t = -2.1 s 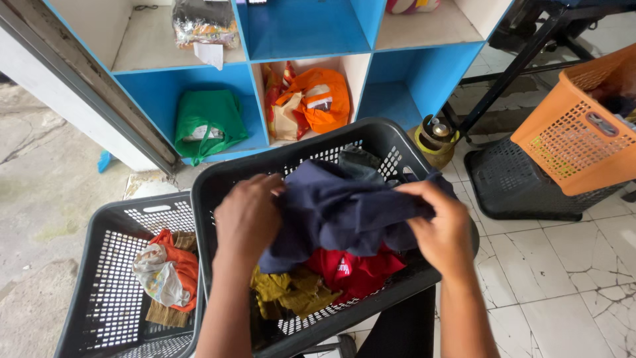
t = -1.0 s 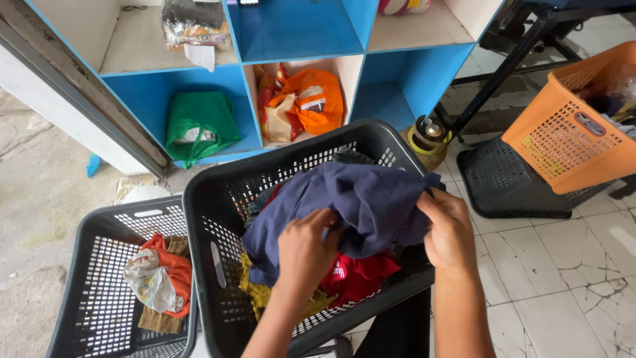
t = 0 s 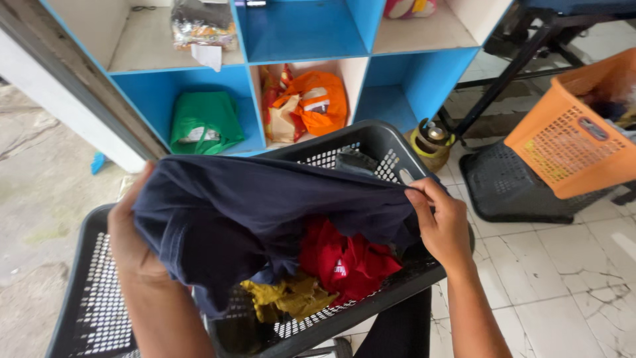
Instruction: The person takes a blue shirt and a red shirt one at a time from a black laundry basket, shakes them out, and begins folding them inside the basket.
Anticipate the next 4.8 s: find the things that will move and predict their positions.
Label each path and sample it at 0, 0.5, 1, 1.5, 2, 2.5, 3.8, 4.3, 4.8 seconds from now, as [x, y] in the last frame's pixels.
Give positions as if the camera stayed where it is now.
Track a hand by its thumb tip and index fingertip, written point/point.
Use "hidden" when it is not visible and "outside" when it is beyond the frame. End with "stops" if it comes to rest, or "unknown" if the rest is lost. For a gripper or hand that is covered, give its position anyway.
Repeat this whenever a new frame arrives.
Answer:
navy blue shirt: [263, 211] [402, 213] [336, 234] [332, 228] [330, 221] [339, 229] [334, 225] [356, 219] [331, 216]
left hand: [145, 169]/[166, 162] [352, 244]/[334, 200] [293, 181]/[304, 178] [330, 240]/[299, 225] [311, 246]/[301, 242] [310, 239]/[304, 229] [343, 267]/[325, 209] [276, 218]/[267, 182] [306, 225]/[300, 218]
right hand: [404, 193]/[405, 194] [500, 132]/[488, 132] [395, 198]/[400, 172] [379, 202]/[372, 218] [312, 280]/[321, 257] [384, 201]/[389, 211] [366, 225]/[360, 210] [461, 191]/[451, 186] [338, 224]/[355, 230]

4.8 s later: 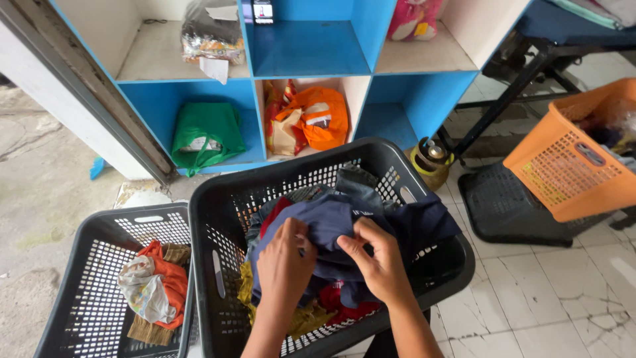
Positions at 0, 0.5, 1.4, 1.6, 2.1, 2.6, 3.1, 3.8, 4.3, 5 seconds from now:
navy blue shirt: [333, 231] [331, 230] [321, 237] [319, 251] [325, 242] [326, 240] [336, 250] [336, 237] [343, 235] [367, 224]
left hand: [307, 238]/[302, 231] [326, 254]/[318, 239] [261, 233]/[282, 224] [218, 227]/[229, 231] [294, 242]/[289, 255] [268, 232]/[283, 234] [318, 269]/[298, 240] [293, 241]/[299, 229] [335, 278]/[315, 226] [267, 219]/[261, 202]
right hand: [340, 239]/[356, 246] [335, 242]/[349, 246] [319, 253]/[336, 247] [337, 259]/[346, 251] [321, 291]/[335, 283] [324, 268]/[333, 254] [395, 215]/[381, 220] [324, 255]/[325, 251] [339, 257]/[338, 259] [586, 196]/[581, 191]

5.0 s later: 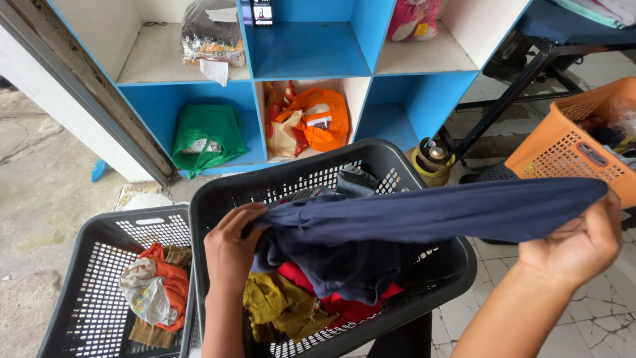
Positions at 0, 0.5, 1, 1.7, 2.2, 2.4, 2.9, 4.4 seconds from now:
navy blue shirt: [368, 229] [336, 236] [327, 241] [332, 251] [327, 249] [317, 249] [283, 210] [314, 205]
left hand: [267, 225]/[261, 208] [336, 251]/[329, 258] [296, 242]/[304, 250] [306, 249]/[318, 246] [283, 232]/[281, 241] [267, 223]/[280, 227] [203, 141]/[218, 131] [315, 239]/[292, 233]
right hand: [589, 198]/[584, 194] [342, 242]/[341, 232] [327, 258]/[340, 238] [347, 245]/[346, 245] [409, 229]/[412, 222] [350, 236]/[360, 209] [330, 259]/[333, 222] [317, 230]/[322, 220]

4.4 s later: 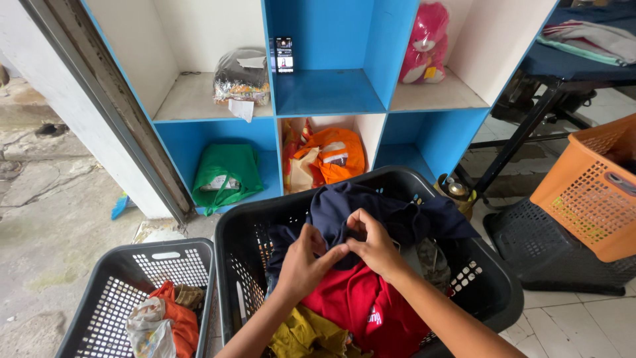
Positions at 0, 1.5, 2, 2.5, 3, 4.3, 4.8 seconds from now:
navy blue shirt: [343, 214] [346, 231] [354, 220] [353, 222] [354, 221] [363, 225] [351, 231]
left hand: [345, 248]/[319, 244] [316, 240]/[331, 232] [343, 259]/[345, 240] [343, 257]/[342, 225] [343, 254]/[343, 225] [362, 253]/[358, 245] [319, 224]/[329, 214]
right hand: [345, 241]/[350, 230] [365, 227]/[358, 229] [354, 268]/[345, 259] [360, 247]/[359, 228] [366, 246]/[364, 228] [384, 247]/[392, 251] [353, 272]/[362, 240]

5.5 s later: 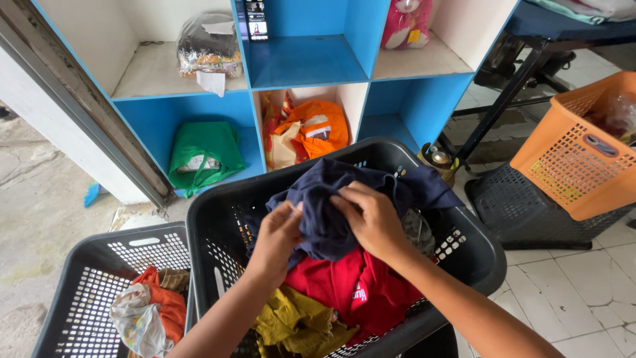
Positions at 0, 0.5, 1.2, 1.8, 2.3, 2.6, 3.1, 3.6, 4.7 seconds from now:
left hand: [300, 207]/[306, 214] [322, 233]/[315, 213] [324, 237]/[324, 206] [311, 222]/[296, 212] [324, 240]/[323, 230] [310, 225]/[306, 231] [308, 220]/[304, 232] [298, 216]/[302, 227] [316, 214]/[337, 217]
right hand: [336, 199]/[338, 194] [368, 196]/[357, 201] [354, 218]/[360, 203] [383, 200]/[376, 207] [365, 217]/[357, 220] [370, 218]/[372, 212] [345, 224]/[348, 212] [355, 255]/[360, 245] [368, 221]/[360, 224]

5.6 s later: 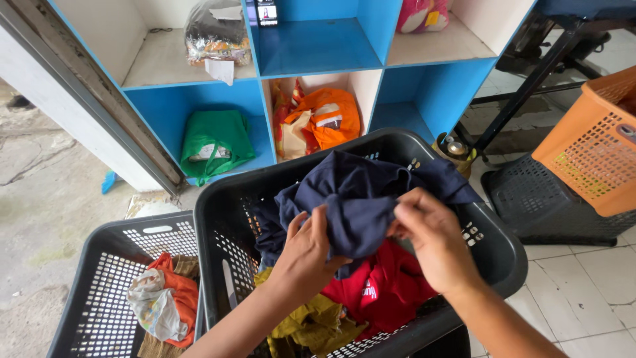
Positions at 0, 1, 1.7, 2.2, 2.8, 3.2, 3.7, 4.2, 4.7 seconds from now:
navy blue shirt: [353, 201] [417, 204] [296, 184] [257, 200] [367, 144] [321, 214] [355, 215] [380, 221] [367, 213]
left hand: [348, 259]/[330, 202] [381, 216]/[352, 155] [186, 123]/[198, 114] [143, 126]/[156, 119] [200, 164]/[190, 150] [260, 186]/[274, 193] [336, 214]/[309, 153] [337, 183]/[328, 181] [307, 136]/[311, 139]
right hand: [401, 212]/[393, 212] [491, 197]/[486, 184] [503, 181]/[514, 166] [357, 199]/[350, 184] outside [392, 231]/[387, 162] [409, 209]/[402, 203] [464, 194]/[463, 188] [358, 249]/[386, 202]

